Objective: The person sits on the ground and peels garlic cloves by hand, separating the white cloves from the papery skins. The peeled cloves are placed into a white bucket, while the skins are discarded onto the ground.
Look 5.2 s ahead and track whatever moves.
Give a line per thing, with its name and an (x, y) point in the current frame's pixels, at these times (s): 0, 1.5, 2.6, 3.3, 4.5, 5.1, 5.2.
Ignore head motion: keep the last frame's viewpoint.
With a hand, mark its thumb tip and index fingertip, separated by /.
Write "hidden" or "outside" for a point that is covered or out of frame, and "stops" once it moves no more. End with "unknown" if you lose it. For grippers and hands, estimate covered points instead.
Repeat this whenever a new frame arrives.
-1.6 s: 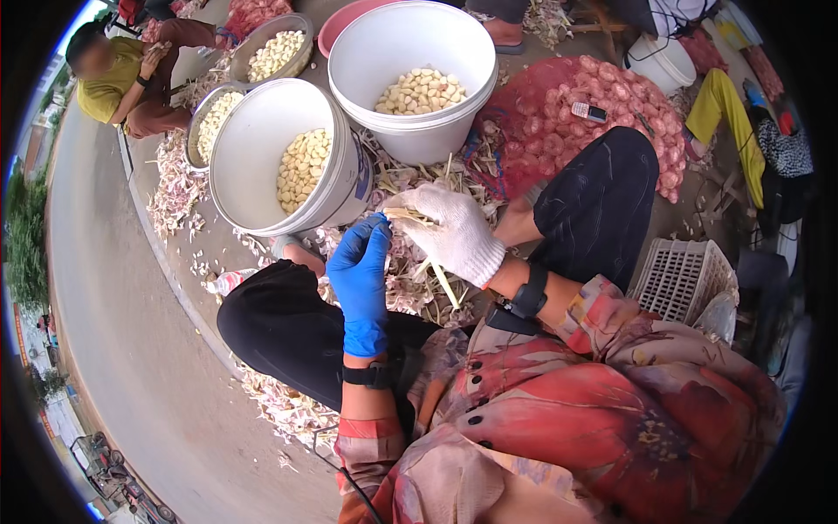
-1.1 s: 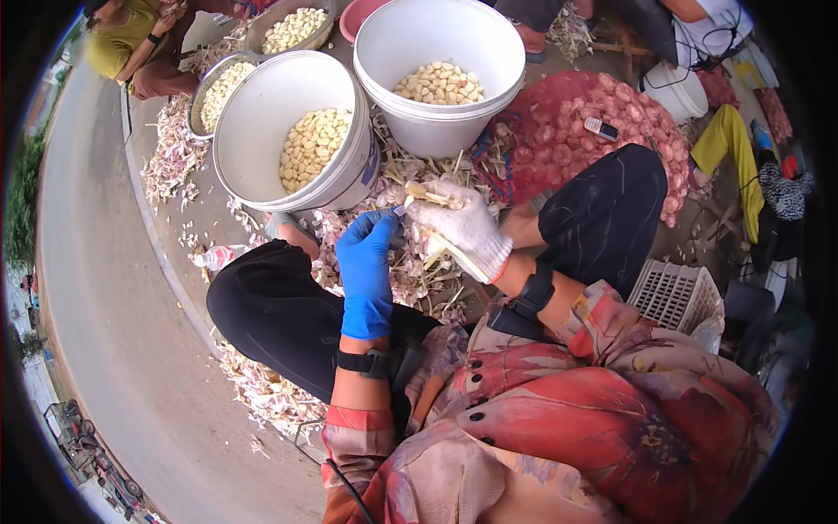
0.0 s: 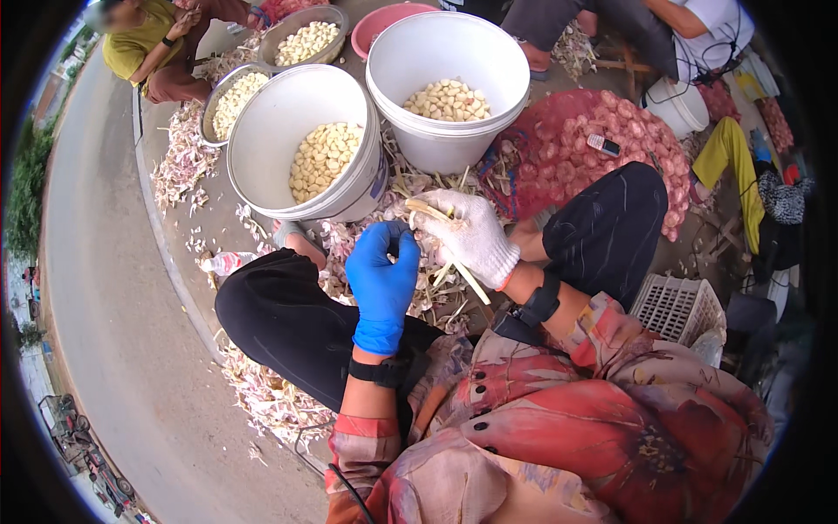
garlic bulb with long stalk: (439, 236) (437, 237) (411, 244) (403, 213) (461, 215) (444, 252) (444, 252)
left hand: (406, 235)/(405, 229) (382, 237)/(382, 235) (376, 237)/(373, 234) (404, 238)/(380, 216) (391, 232)/(398, 224) (409, 236)/(407, 226) (412, 238)/(409, 228)
right hand: (419, 217)/(413, 203) (422, 227)/(412, 214) (396, 237)/(382, 225) (391, 179)/(375, 193) (453, 189)/(441, 186) (428, 215)/(422, 222) (430, 217)/(424, 224)

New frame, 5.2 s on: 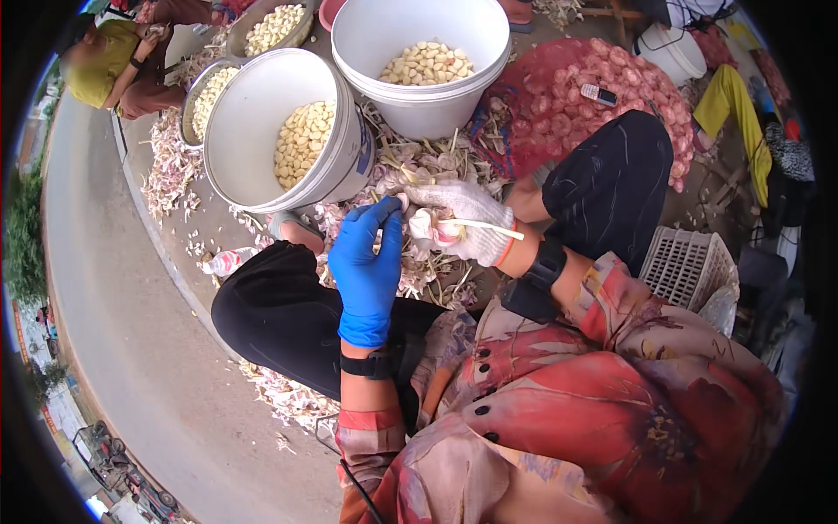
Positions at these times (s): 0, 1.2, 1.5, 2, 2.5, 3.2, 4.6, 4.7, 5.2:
garlic bulb with long stalk: (432, 227) (435, 231) (433, 227) (436, 229) (437, 232) (431, 229) (403, 223) (405, 223) (417, 195)
left hand: (396, 217)/(392, 206) (395, 217)/(385, 212) (400, 221)/(398, 218) (402, 222)/(395, 224) (394, 217)/(386, 207) (388, 215)/(399, 225) (373, 205)/(383, 213) (374, 205)/(384, 212) (396, 213)/(392, 200)
right hand: (413, 191)/(407, 200) (414, 196)/(405, 192) (409, 211)/(401, 194) (409, 208)/(403, 196) (413, 221)/(402, 205) (412, 208)/(396, 194) (390, 223)/(383, 204) (391, 223)/(385, 206) (420, 170)/(391, 170)

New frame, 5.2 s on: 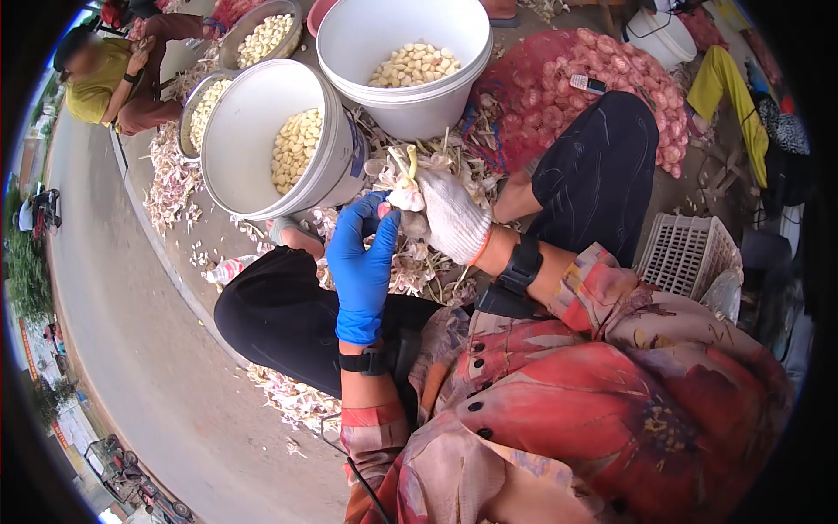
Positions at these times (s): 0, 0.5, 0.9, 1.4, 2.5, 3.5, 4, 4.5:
garlic bulb with long stalk: (407, 194) (405, 219) (396, 214) (392, 211) (338, 195) (364, 201) hidden hidden
left hand: (387, 212)/(383, 201) (377, 210)/(368, 197) (369, 212)/(370, 206) (354, 207)/(361, 198) (322, 211)/(329, 201) (336, 207)/(340, 192) (325, 214)/(333, 190) (316, 225)/(326, 205)
right hand: (409, 169)/(381, 171) (386, 208)/(376, 192) (397, 213)/(370, 195) (383, 209)/(370, 190) (337, 184)/(318, 163) (374, 170)/(366, 169) (402, 201)/(392, 172) (377, 192)/(368, 188)

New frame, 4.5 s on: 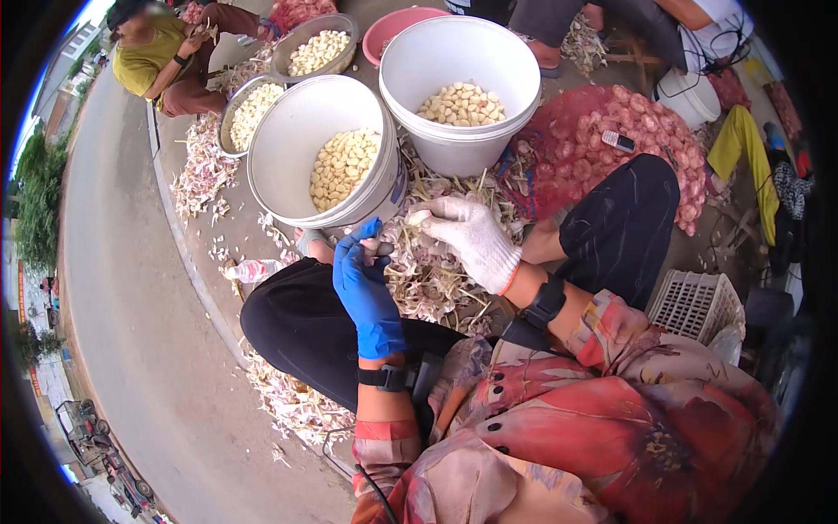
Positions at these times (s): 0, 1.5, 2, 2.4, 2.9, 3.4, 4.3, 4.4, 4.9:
garlic clove: (419, 217) (424, 226) (419, 237) (407, 243) (408, 243) hidden hidden hidden hidden
garlic clove: hidden hidden hidden hidden hidden (379, 257) (436, 225) (433, 221) (429, 231)
left hand: (361, 241)/(373, 224) (411, 236)/(411, 229) (408, 242)/(408, 243) (410, 243)/(404, 242) (391, 249)/(396, 251) (346, 242)/(380, 234) (412, 236)/(417, 237) (399, 237)/(403, 232) (420, 237)/(420, 233)
right hand: (424, 220)/(415, 215) (430, 228)/(423, 218) (427, 229)/(412, 227) (423, 244)/(410, 227) (428, 223)/(414, 215) (375, 178)/(370, 174) (447, 227)/(435, 217) (445, 219)/(435, 210) (435, 234)/(437, 216)

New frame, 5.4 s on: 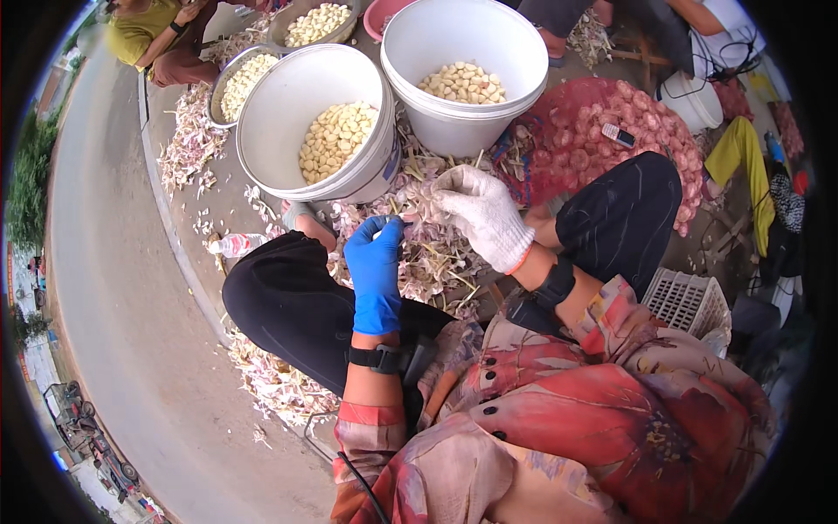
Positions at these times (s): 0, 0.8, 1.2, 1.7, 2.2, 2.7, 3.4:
garlic clove: (439, 199) (406, 205) (417, 209) (411, 200) hidden hidden hidden
garlic clove: hidden hidden hidden hidden (401, 212) (429, 215) (423, 212)
left hand: (398, 217)/(405, 222) (411, 221)/(407, 216) (406, 216)/(407, 211) (406, 215)/(413, 216) (385, 205)/(397, 186) (412, 220)/(412, 210) (412, 212)/(418, 215)
right hand: (433, 200)/(431, 196) (430, 215)/(409, 200) (428, 208)/(419, 198) (413, 179)/(403, 191) (400, 220)/(396, 197) (435, 218)/(422, 205) (433, 217)/(428, 200)

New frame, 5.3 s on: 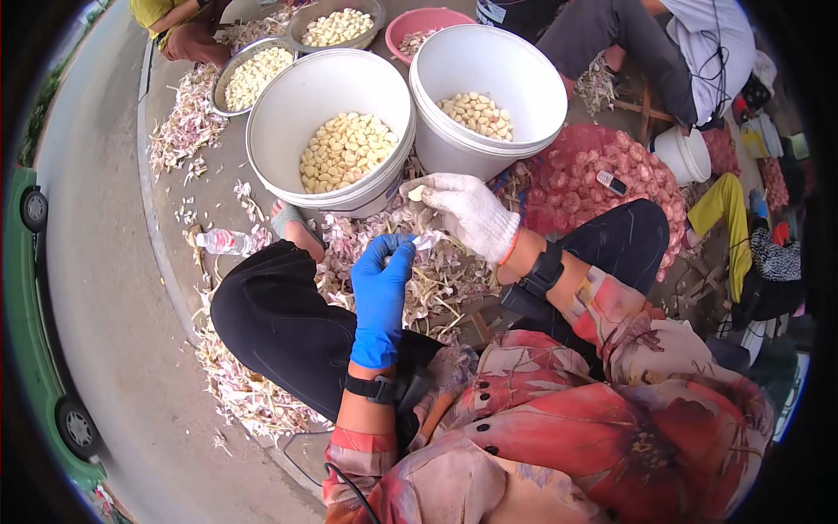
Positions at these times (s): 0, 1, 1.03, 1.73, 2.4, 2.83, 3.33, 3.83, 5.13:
garlic clove: hidden (432, 234) (435, 231) (432, 240) (425, 238) (439, 236) (449, 226) (433, 237) (424, 236)
left hand: (402, 238)/(412, 238) (421, 235)/(420, 228) (423, 235)/(422, 229) (423, 241)/(422, 244) (421, 243)/(420, 246) (431, 245)/(428, 235) (401, 231)/(405, 235) (423, 239)/(426, 239) (410, 239)/(409, 243)
right hand: (425, 188)/(406, 189) (439, 243)/(441, 230) (440, 241)/(442, 228) (438, 250)/(434, 231) (438, 251)/(432, 233) (450, 242)/(433, 212) (450, 236)/(443, 220) (447, 241)/(439, 228) (438, 237)/(430, 220)

